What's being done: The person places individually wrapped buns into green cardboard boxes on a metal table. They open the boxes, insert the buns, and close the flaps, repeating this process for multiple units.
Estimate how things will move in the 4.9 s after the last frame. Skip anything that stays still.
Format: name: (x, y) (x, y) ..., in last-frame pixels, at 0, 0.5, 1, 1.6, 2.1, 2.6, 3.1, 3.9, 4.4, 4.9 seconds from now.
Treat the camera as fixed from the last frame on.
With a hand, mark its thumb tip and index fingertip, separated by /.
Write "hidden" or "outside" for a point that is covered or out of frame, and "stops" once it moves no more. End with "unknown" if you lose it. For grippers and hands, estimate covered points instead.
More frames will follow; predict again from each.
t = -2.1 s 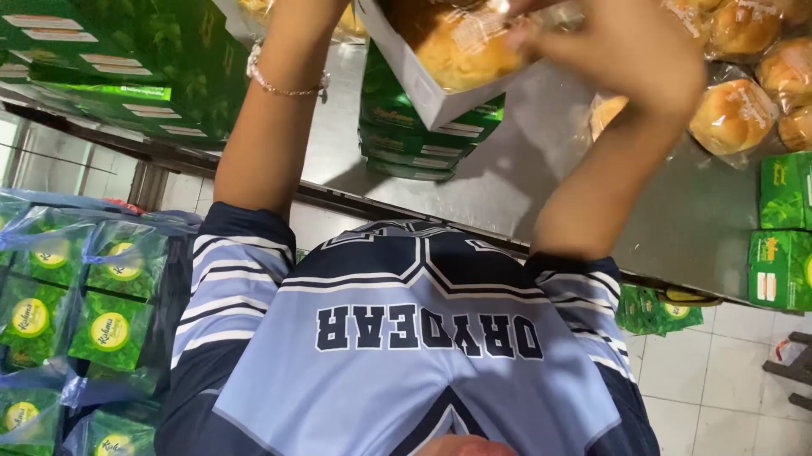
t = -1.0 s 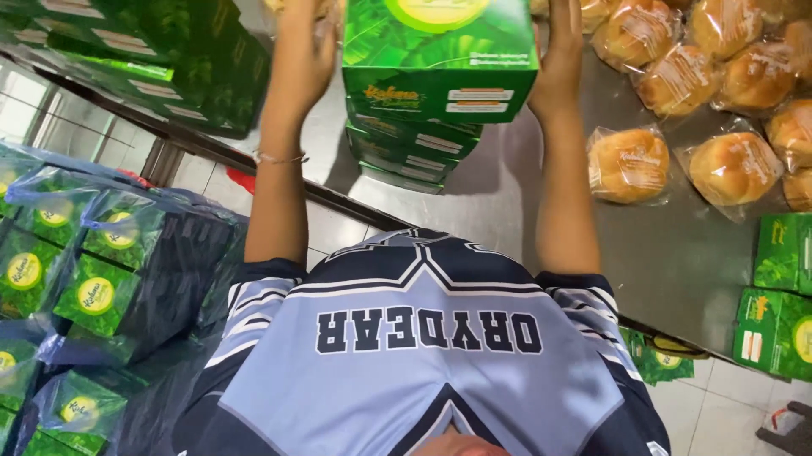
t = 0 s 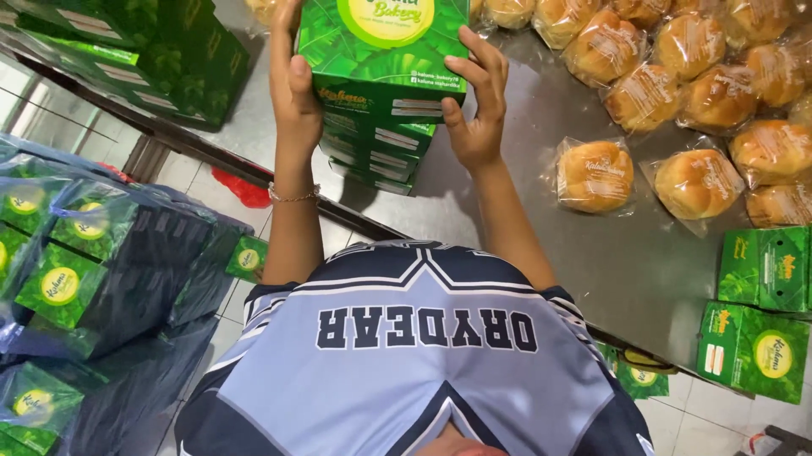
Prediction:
green cardboard bakery box: (384, 44) (385, 46) (390, 58) (389, 48) (324, 38) (246, 35) outside stops
stack of green bakery boxes: (377, 155) (377, 155) (368, 159) (363, 156) (327, 153) (283, 158) (291, 45) stops
left hand: (300, 58)/(309, 5) (278, 40)/(313, 1) (292, 125)/(306, 97) (278, 124)/(297, 99) (258, 133)/(259, 129) (230, 156)/(226, 156) (207, 169)/(210, 176) (545, 27)/outside unknown
right hand: (442, 100)/(450, 61) (453, 121)/(464, 67) (436, 133)/(420, 121) (426, 128)/(407, 118) (390, 114)/(366, 104) (344, 102)/(326, 89) (377, 144)/(380, 127) (595, 221)/(586, 212) (758, 218)/(741, 212) outside

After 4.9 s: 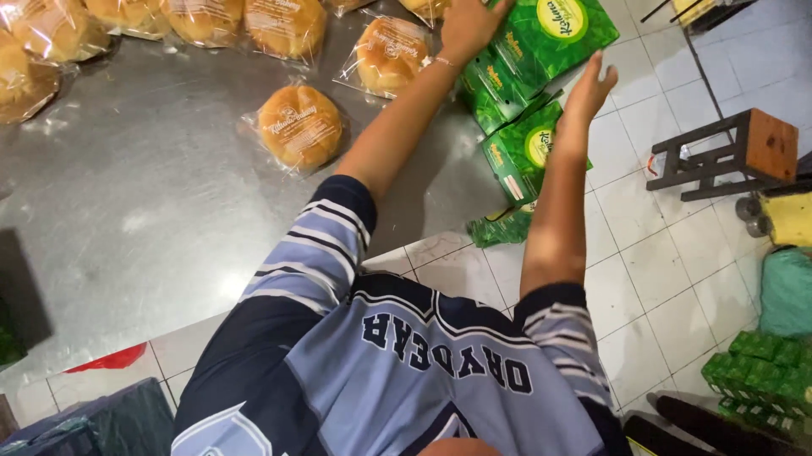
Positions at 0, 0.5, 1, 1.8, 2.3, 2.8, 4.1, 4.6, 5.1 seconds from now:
green cardboard bakery box: (556, 28) outside (530, 15) (239, 238) (112, 334) (38, 361) (125, 355) (144, 356) (163, 329)
plastic-wrapped bun: outside outside outside outside outside outside (67, 203) (208, 188) (193, 213)
left hand: outside outside outside (258, 200)/(269, 171) (191, 287)/(147, 267) (147, 319)/(88, 310) (125, 361)/(86, 355) (145, 348)/(100, 346) (159, 324)/(109, 326)
right hand: (596, 53)/(608, 59) (545, 20)/(547, 15) (586, 27)/(602, 25) (311, 177)/(314, 143) (206, 316)/(171, 241) (167, 290)/(100, 229) (132, 190)/(140, 191) (274, 150)/(270, 149) (265, 147)/(258, 148)

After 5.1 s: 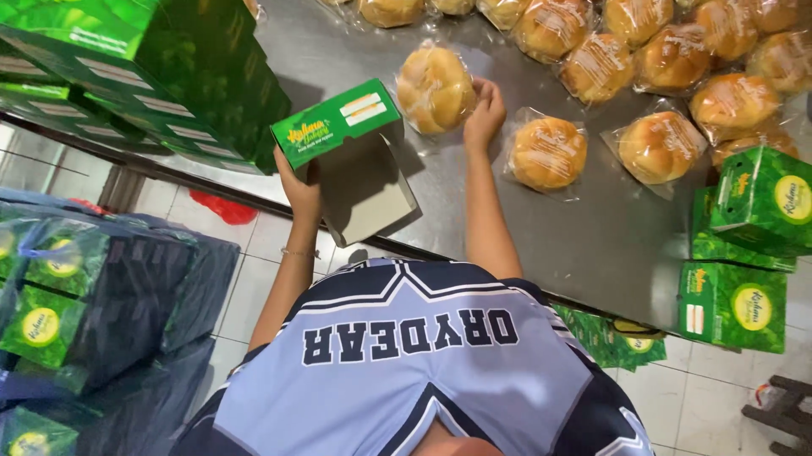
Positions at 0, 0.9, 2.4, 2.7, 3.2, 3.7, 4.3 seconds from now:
green cardboard bakery box: (349, 162) (412, 101) (437, 117) (418, 149) (439, 160) (443, 159) (418, 174)
plastic-wrapped bun: (434, 89) (433, 146) (431, 147) (435, 164) (435, 164) (435, 164) hidden
left hand: (316, 162)/(286, 135) (362, 84)/(356, 50) (393, 104)/(387, 69) (370, 136)/(373, 108) (390, 152)/(389, 115) (386, 149)/(392, 114) (362, 155)/(360, 128)
right hand: (490, 83)/(479, 81) (376, 104)/(365, 101) (410, 142)/(423, 132) (452, 176)/(466, 180) (472, 169)/(474, 162) (482, 160)/(486, 150) (470, 157)/(464, 150)

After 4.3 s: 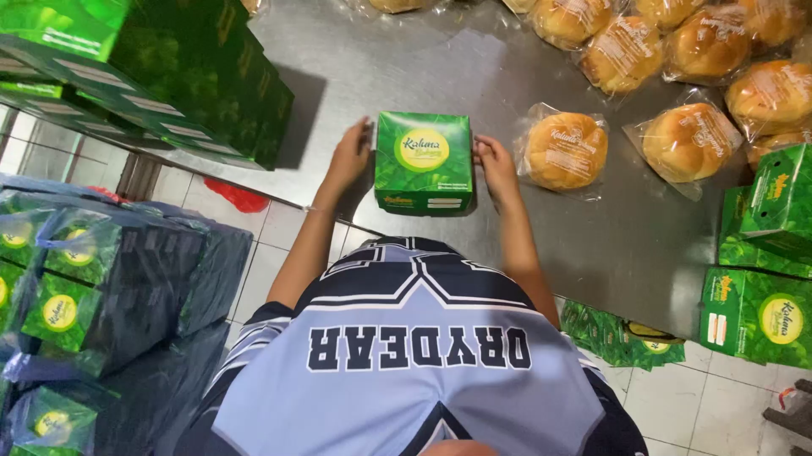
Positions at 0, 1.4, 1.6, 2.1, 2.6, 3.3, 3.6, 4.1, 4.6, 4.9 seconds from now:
green cardboard bakery box: (424, 161) (315, 79) stops
green cardboard bakery box: (783, 196) (783, 196) (783, 196) (783, 196) (795, 247) (806, 173) (773, 123) (509, 133) (483, 123) (506, 118)
plastic-wrapped bun: (566, 149) (566, 149) (566, 149) (566, 149) (566, 149) (566, 149) (566, 149) (566, 149) (579, 179) (661, 186)
left hand: (368, 143)/(366, 116) (337, 195)/(317, 196) (432, 175)/(419, 164) (663, 199)/(678, 179) (752, 234)/(713, 233) (731, 173)/(730, 127) (657, 141)/(656, 83) (469, 123)/(448, 87) (442, 106)/(426, 72) (468, 93)/(459, 59)
right hand: (480, 144)/(474, 137) (442, 217)/(434, 207) (530, 238)/(522, 225) (764, 360)/(760, 349) outside outside outside (645, 187)/(623, 180) (624, 142)/(618, 149) (726, 182)/(713, 184)

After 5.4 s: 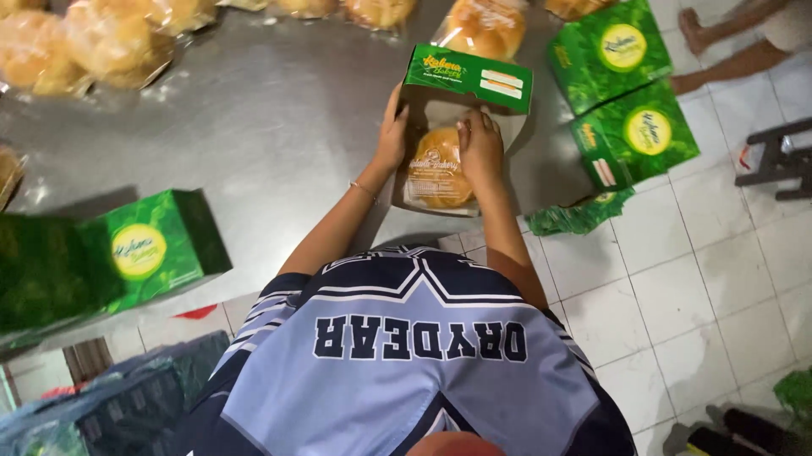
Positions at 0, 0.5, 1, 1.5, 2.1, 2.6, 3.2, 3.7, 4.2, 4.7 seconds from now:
green cardboard bakery box: (457, 133) (493, 138) (467, 159) (470, 167) (467, 194) (474, 188) (486, 184) (494, 207) stops
green cardboard bakery box: (638, 134) (638, 134) (638, 134) (638, 134) (638, 134) (638, 134) (643, 194) (650, 209) (632, 196) (649, 194)
plastic-wrapped bun: (440, 168) (460, 172) (448, 190) (448, 190) hidden hidden hidden hidden hidden hidden
left hand: (406, 105)/(404, 78) (446, 122)/(449, 83) (422, 139)/(430, 121) (417, 142)/(429, 127) (441, 166)/(434, 142) (452, 179)/(438, 136) (461, 177)/(450, 132) (515, 174)/(507, 132) (507, 164)/(491, 112) (482, 204)/(523, 131)
right hand: (462, 123)/(467, 115) (463, 154)/(483, 130) (492, 193)/(505, 194) (515, 191)/(521, 179) (496, 212)/(517, 193) (547, 195)/(557, 197) (639, 195)/(635, 186) (610, 177)/(633, 160) (603, 161)/(618, 144) (615, 155)/(610, 145)

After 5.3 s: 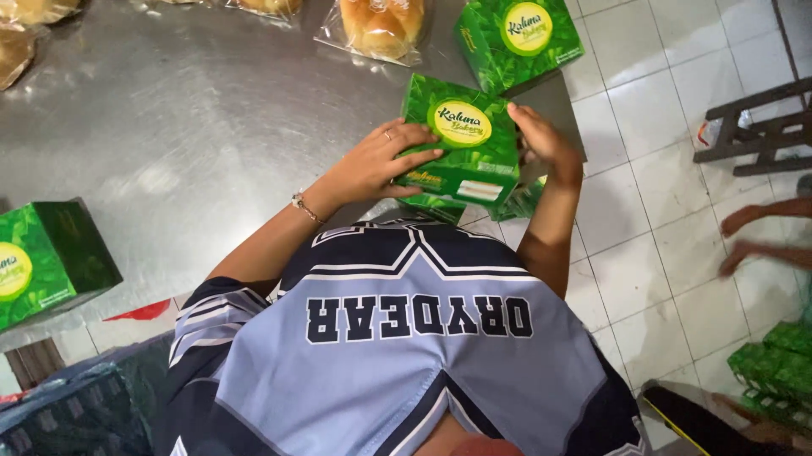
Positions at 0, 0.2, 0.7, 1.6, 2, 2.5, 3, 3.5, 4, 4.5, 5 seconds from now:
green cardboard bakery box: (429, 208) (429, 208) (429, 208) (429, 208) (429, 208) (429, 208) (429, 208) (429, 208) (429, 208) (432, 188) (433, 192)
green cardboard bakery box: (459, 139) (437, 135) (361, 145) (392, 87) (445, 71) (430, 79) (435, 78) (449, 84) (446, 123) (451, 130) (441, 135)
plastic-wrapped bun: (381, 22) (381, 22) (364, 44) (557, 113) (469, 98) (442, 136) (431, 127) (437, 130) hidden hidden hidden
left hand: (418, 197)/(441, 151) (397, 195)/(419, 150) (357, 171)/(311, 111) (357, 55)/(313, 10) (418, 14)/outside (390, 10)/outside (417, 15)/(398, 10) (380, 105)/(370, 59) (379, 105)/(381, 68) (430, 129)/(419, 79) (415, 116)/(406, 96)
right hand: (514, 105)/(507, 117) (486, 90)/(492, 109) (383, 85)/(396, 101) (665, 153)/(664, 137) (508, 144)/(505, 136) (496, 154)/(505, 158) (470, 143)/(476, 134) (485, 81)/(489, 87) (516, 117)/(520, 83) (492, 169)/(496, 137) (494, 168)/(489, 149)

